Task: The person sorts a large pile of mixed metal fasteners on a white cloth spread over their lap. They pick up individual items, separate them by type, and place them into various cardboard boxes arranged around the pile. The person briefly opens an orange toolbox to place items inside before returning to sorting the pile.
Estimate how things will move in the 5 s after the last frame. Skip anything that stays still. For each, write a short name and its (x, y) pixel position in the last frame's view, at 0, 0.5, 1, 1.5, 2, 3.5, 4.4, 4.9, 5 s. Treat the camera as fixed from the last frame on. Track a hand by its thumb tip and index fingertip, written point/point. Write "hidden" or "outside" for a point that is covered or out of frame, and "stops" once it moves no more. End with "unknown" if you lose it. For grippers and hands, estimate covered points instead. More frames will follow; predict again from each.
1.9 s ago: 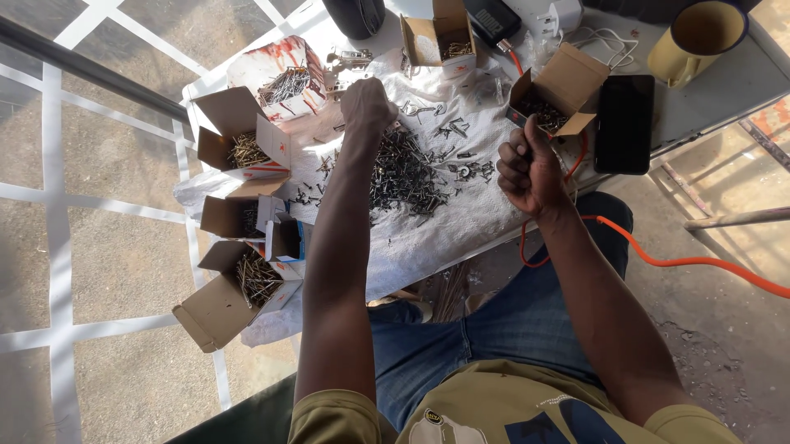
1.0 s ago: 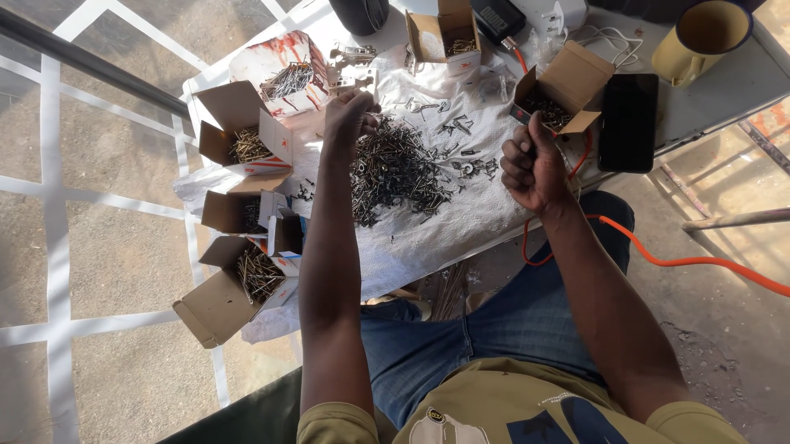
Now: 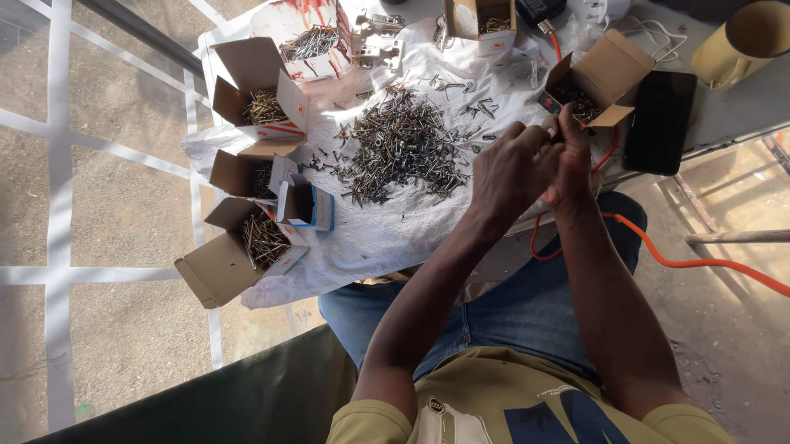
handful of silver nails: hidden hidden hidden hidden hidden hidden hidden (481, 168) (457, 191)
left hand: (561, 152)/(547, 142) (386, 145)/(382, 141) (415, 147)/(411, 135) (441, 124)/(437, 106) (390, 144)/(385, 143) (396, 100)/(393, 98) (399, 94)/(400, 90) (453, 157)/(451, 153) (469, 183)/(465, 176)
right hand: (569, 105)/(548, 134) (571, 108)/(552, 137) (569, 111)/(551, 139) (565, 108)/(550, 137) (565, 109)/(552, 139) (563, 109)/(552, 142) (562, 112)/(550, 141) (484, 130)/(474, 157) (453, 139)/(445, 160)

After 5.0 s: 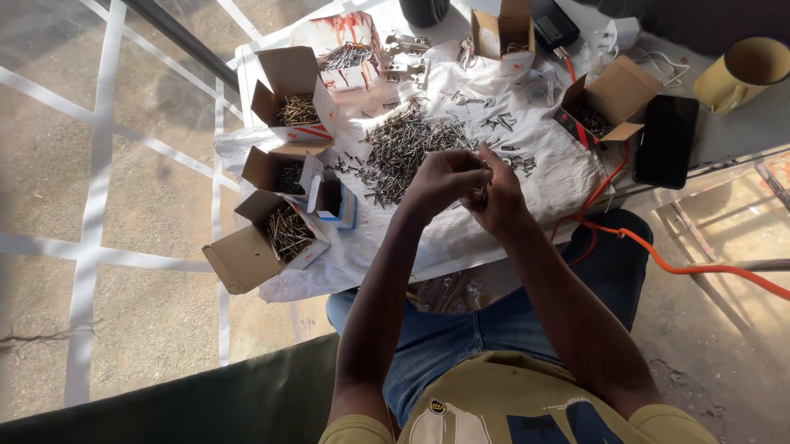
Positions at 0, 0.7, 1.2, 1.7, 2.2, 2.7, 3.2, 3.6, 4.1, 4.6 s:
handful of silver nails: (480, 192) (447, 159) (369, 41) (331, 52) hidden hidden hidden hidden hidden hidden
left hand: (495, 181)/(491, 175) (400, 188)/(403, 196) (401, 192)/(400, 206) (402, 191)/(401, 206) (396, 187)/(397, 200) (418, 192)/(402, 186) (428, 202)/(405, 186) (428, 216)/(400, 202) (429, 221)/(399, 206) (425, 219)/(398, 209)
right hand: (478, 144)/(470, 162) (454, 132)/(431, 115) (378, 1)/(347, 5) (327, 39)/(332, 47) (406, 162)/(400, 149) (444, 177)/(439, 168) (463, 174)/(462, 168) (449, 183)/(451, 175) (452, 195)/(449, 185) (477, 165)/(477, 161)

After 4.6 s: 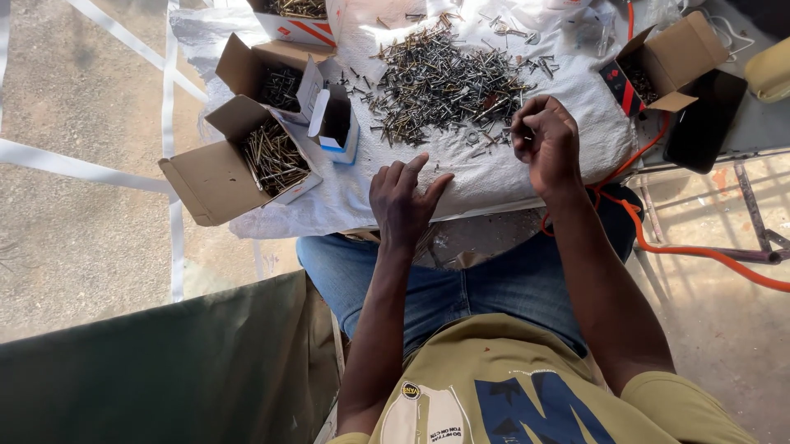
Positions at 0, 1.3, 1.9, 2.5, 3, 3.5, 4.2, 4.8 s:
left hand: (454, 173)/(426, 155) (417, 169)/(421, 165) (417, 153)/(416, 144) (412, 126)/(411, 128) (399, 120)/(394, 125) (405, 122)/(399, 115) (419, 129)/(415, 127) (402, 123)/(401, 123)
right hand: (525, 117)/(525, 112) (470, 98)/(463, 106) (468, 98)/(465, 100) (445, 126)/(450, 124) (477, 82)/(472, 89) (435, 121)/(431, 110) (449, 99)/(460, 99) (458, 99)/(462, 107)

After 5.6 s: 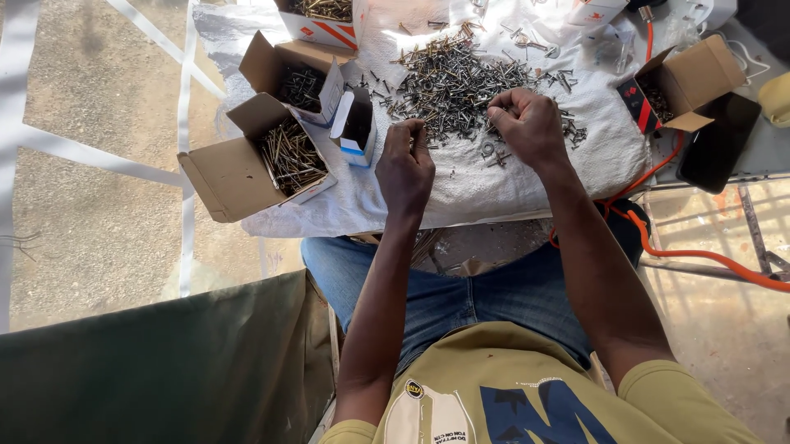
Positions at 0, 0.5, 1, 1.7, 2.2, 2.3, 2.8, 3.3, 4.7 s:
left hand: (420, 129)/(422, 127) (423, 134)/(424, 125) (426, 132)/(427, 124) (442, 143)/(436, 119) (431, 133)/(434, 128) (426, 131)/(430, 127) (404, 151)/(405, 142) (407, 154)/(410, 148) (415, 140)/(416, 131)
right hand: (494, 112)/(490, 109) (493, 117)/(496, 107) (534, 89)/(534, 99) (461, 108)/(452, 138) (520, 138)/(525, 135) (521, 134)/(525, 134) (520, 134)/(523, 131) (551, 110)/(543, 105) (502, 103)/(493, 104)

